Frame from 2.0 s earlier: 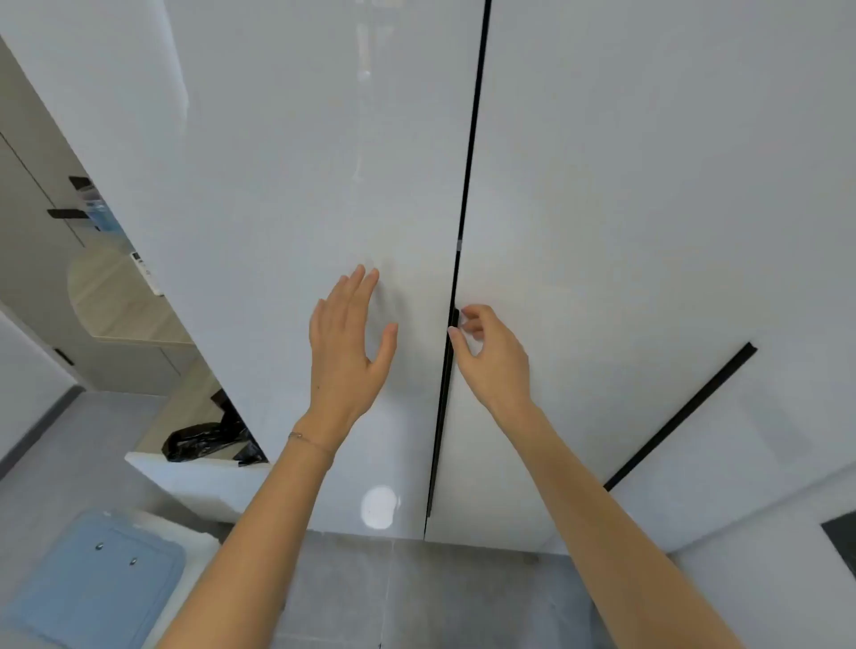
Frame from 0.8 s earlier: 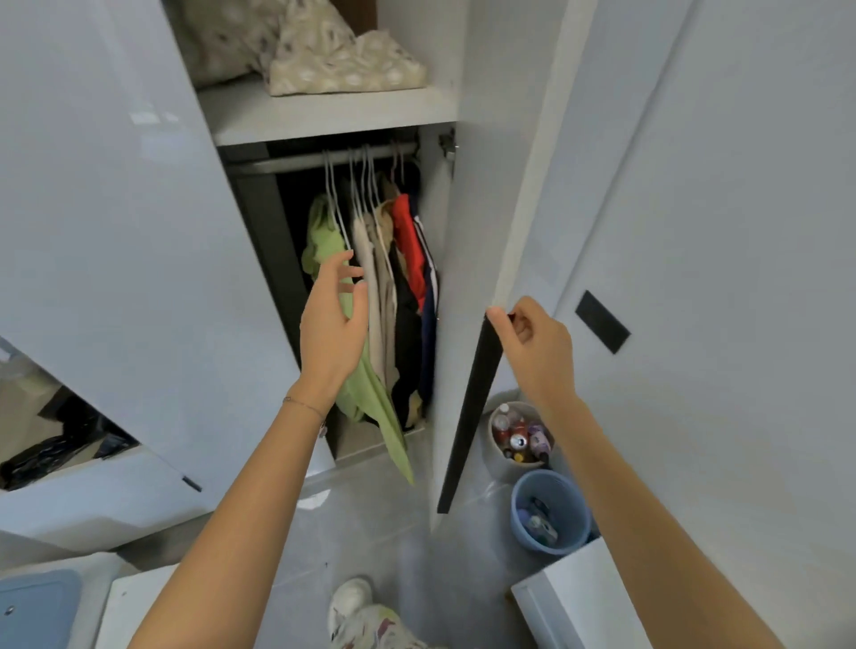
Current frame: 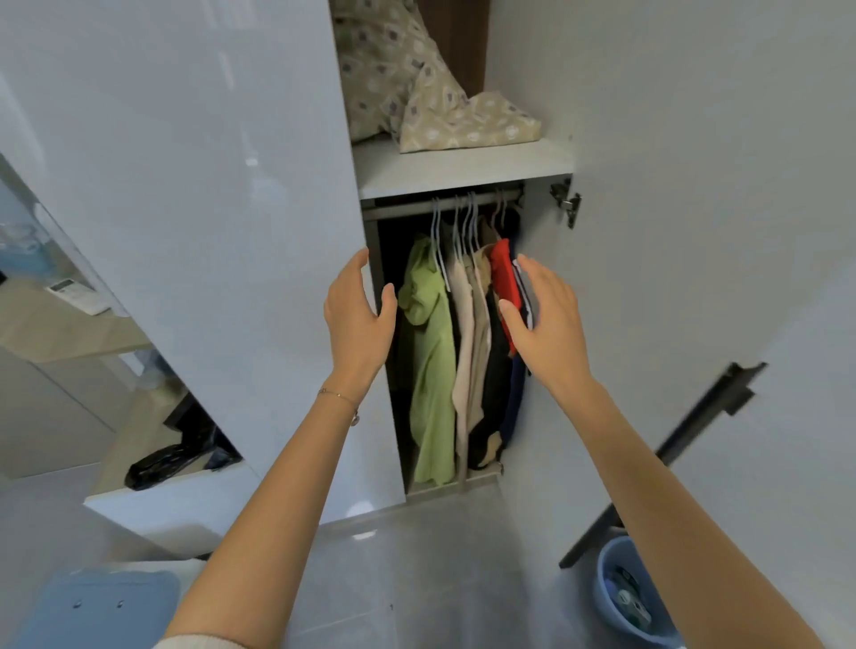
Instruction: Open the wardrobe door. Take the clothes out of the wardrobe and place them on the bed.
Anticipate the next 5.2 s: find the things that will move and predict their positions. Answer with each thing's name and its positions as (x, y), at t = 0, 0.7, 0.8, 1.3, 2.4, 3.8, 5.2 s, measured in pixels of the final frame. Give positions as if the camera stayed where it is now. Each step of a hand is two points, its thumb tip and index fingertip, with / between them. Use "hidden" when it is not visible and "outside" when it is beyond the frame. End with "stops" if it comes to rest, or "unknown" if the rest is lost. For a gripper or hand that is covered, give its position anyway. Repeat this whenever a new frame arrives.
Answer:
plain glossy white wardrobe door: (227, 241) (245, 218) (245, 222) (229, 272) (171, 405) stops
lime green hoodie on hanger: (431, 361) (431, 361) (431, 361) (431, 361) (431, 361) (420, 332) (416, 360)
left hand: (384, 285)/(363, 251) (372, 231)/(317, 203) (366, 238)/(317, 203) (328, 327)/(264, 284) (137, 455)/(85, 412) (360, 297)/(346, 275) (393, 282)/(391, 294)
right hand: (506, 300)/(521, 259) (429, 257)/(430, 226) (425, 253)/(424, 222) (359, 295)/(353, 264) (257, 437)/(251, 385) (427, 299)/(437, 287) (406, 308)/(409, 315)

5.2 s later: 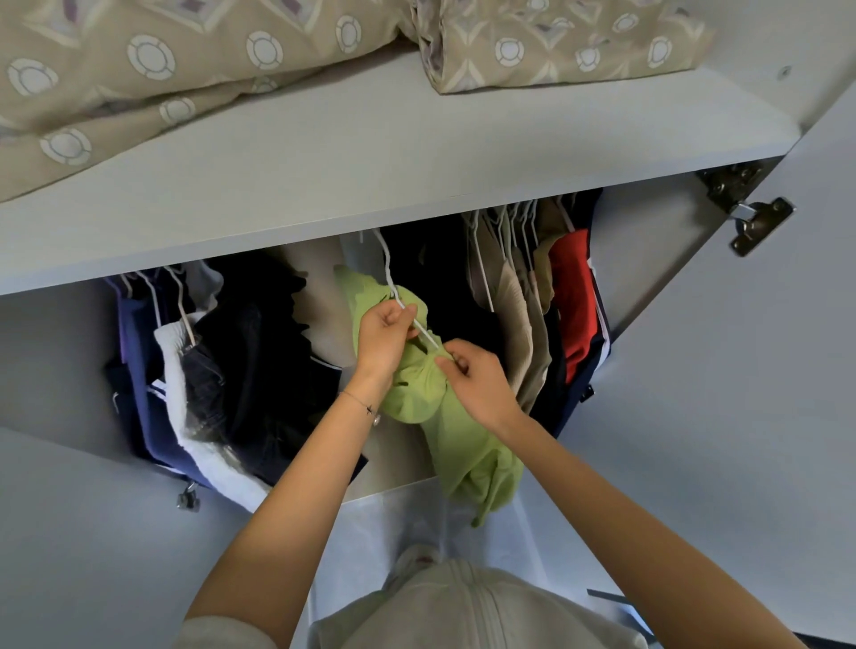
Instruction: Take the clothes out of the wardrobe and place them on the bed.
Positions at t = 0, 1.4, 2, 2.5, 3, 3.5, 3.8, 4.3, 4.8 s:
lime green hoodie on hanger: (441, 401) (420, 421) (469, 478) (492, 536) outside outside outside hidden hidden
black garment on white hanger: (448, 281) (472, 372) (586, 600) (560, 552) (532, 501) outside hidden hidden hidden
left hand: (414, 309)/(412, 329) (396, 334)/(397, 358) (480, 379)/(480, 397) (486, 421)/(485, 387) outside/(660, 626) unknown
right hand: (439, 359)/(444, 370) (481, 315)/(473, 318) (512, 403)/(506, 418) (564, 482)/(558, 519) outside unknown

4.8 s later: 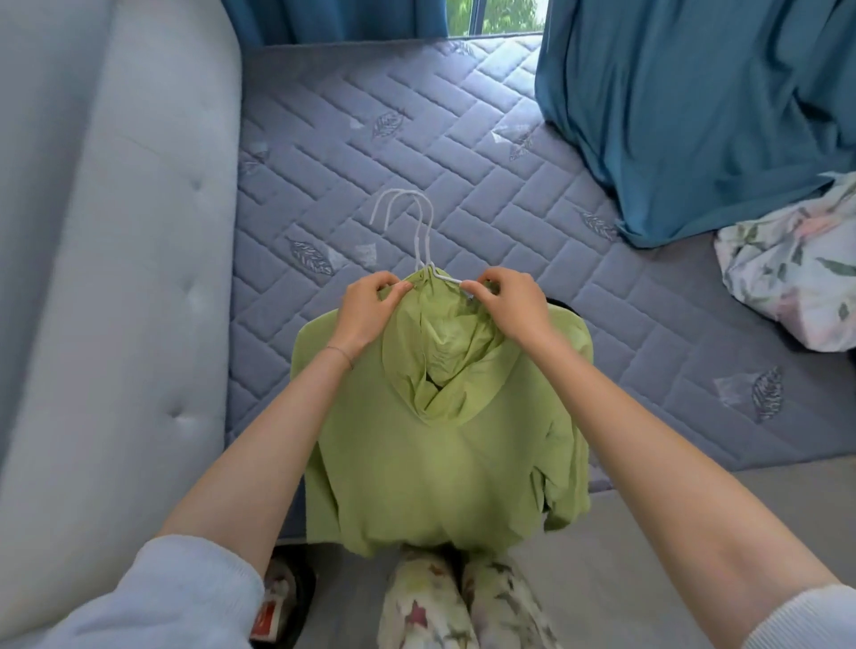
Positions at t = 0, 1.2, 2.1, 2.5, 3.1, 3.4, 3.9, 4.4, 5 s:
black garment on white hanger: (562, 308) (331, 350) (331, 350) (331, 350) hidden hidden hidden hidden hidden
left hand: (408, 284)/(403, 296) (393, 296)/(383, 271) outside unknown
right hand: (463, 279)/(476, 295) (436, 277)/(445, 250) outside unknown

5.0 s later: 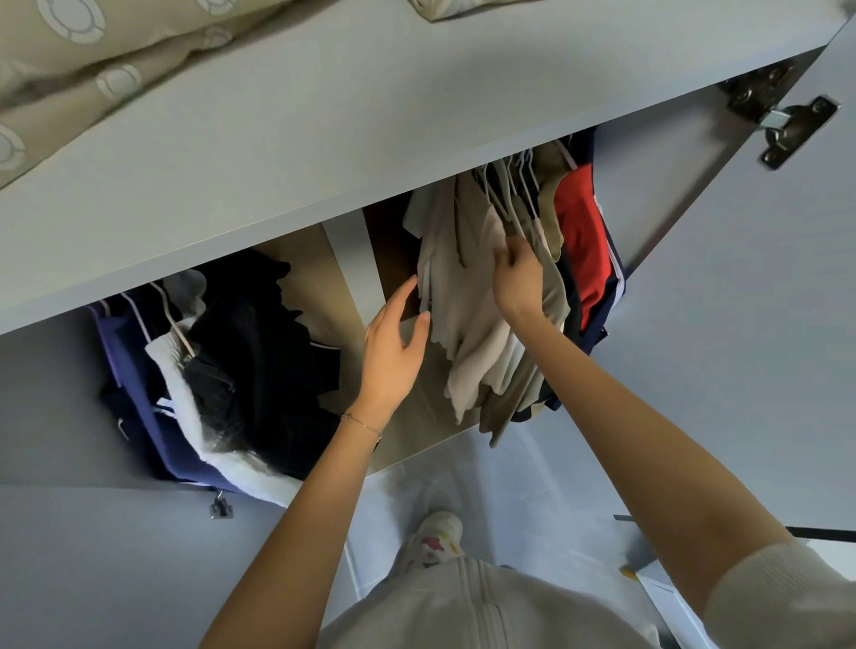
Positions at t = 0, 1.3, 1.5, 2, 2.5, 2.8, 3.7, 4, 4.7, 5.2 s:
pale pink ribbed sweater on hanger: (471, 301) (413, 387) (405, 384) (416, 384) (426, 394) (436, 395) (538, 489) (621, 619) outside hidden
white long-sleeved top on hanger: (420, 221) (420, 221) (420, 221) (464, 292) (476, 324) (452, 317) (484, 357) (527, 361) outside outside
left hand: (426, 313)/(416, 279) (381, 305)/(397, 303) (371, 310)/(386, 308) (375, 304)/(391, 302) (394, 303)/(406, 300) (413, 294)/(425, 289) (559, 360)/(557, 326) (677, 498)/(675, 450) outside unknown
right hand: (503, 253)/(499, 265) (505, 275)/(512, 252) (514, 266)/(521, 238) (498, 228)/(490, 241) (491, 259)/(494, 296) (475, 322)/(469, 342) (585, 443)/(601, 477) (703, 611)/outside outside unknown

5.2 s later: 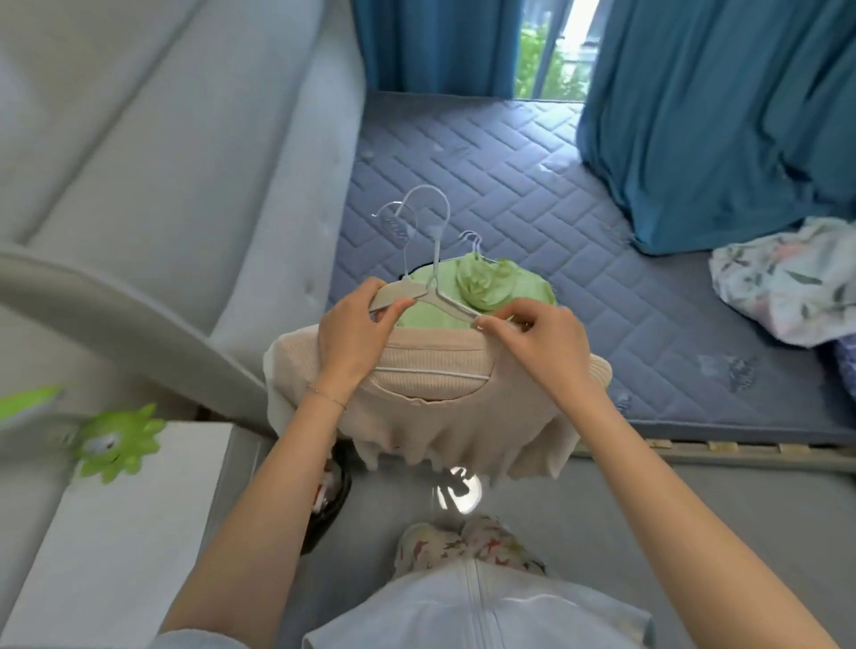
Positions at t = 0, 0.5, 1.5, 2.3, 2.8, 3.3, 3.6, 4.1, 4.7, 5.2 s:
pale pink ribbed sweater on hanger: (448, 408) (499, 296) (475, 318) (451, 462) stops
white long-sleeved top on hanger: (278, 381) (427, 375) (415, 384) (432, 411) stops
left hand: (409, 296)/(390, 306) (482, 199)/(469, 207) (459, 244)/(457, 233) (313, 331)/(271, 319) outside unknown
right hand: (479, 316)/(492, 323) (530, 208)/(536, 219) (480, 249)/(485, 238) (348, 291)/(325, 258) outside unknown

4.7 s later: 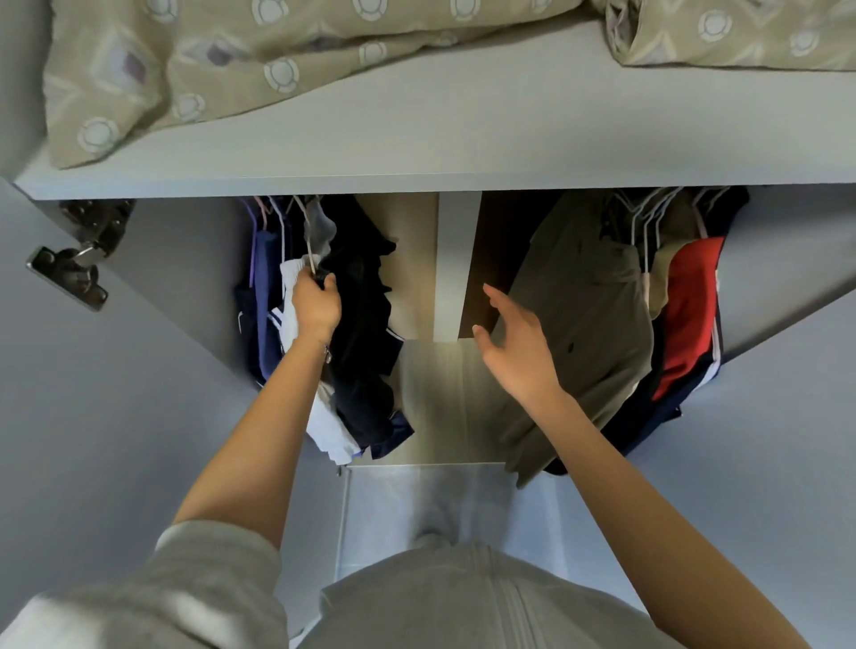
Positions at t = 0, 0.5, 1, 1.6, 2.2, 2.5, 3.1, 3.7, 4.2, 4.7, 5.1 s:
black denim jacket on pink hanger: (358, 335) (394, 355) (461, 347) (467, 379) (471, 380) (505, 394) (552, 507) (577, 614) outside outside hidden
khaki jacket on white hanger: (582, 328) (582, 328) (582, 328) (582, 328) (570, 335) (547, 329) (563, 355) (654, 483) outside hidden hidden
left hand: (331, 276)/(327, 275) (392, 276)/(401, 273) (464, 282)/(470, 277) (480, 333)/(486, 328) (494, 334)/(498, 328) (529, 349)/(531, 343) (577, 400)/(594, 399) (642, 509)/(633, 448) outside unknown
right hand: (476, 322)/(488, 282) (522, 328)/(537, 291) (596, 321)/(619, 285) (613, 294)/(609, 299) (624, 286)/(609, 306) (585, 346)/(581, 373) (589, 454)/(615, 458) outside outside unknown

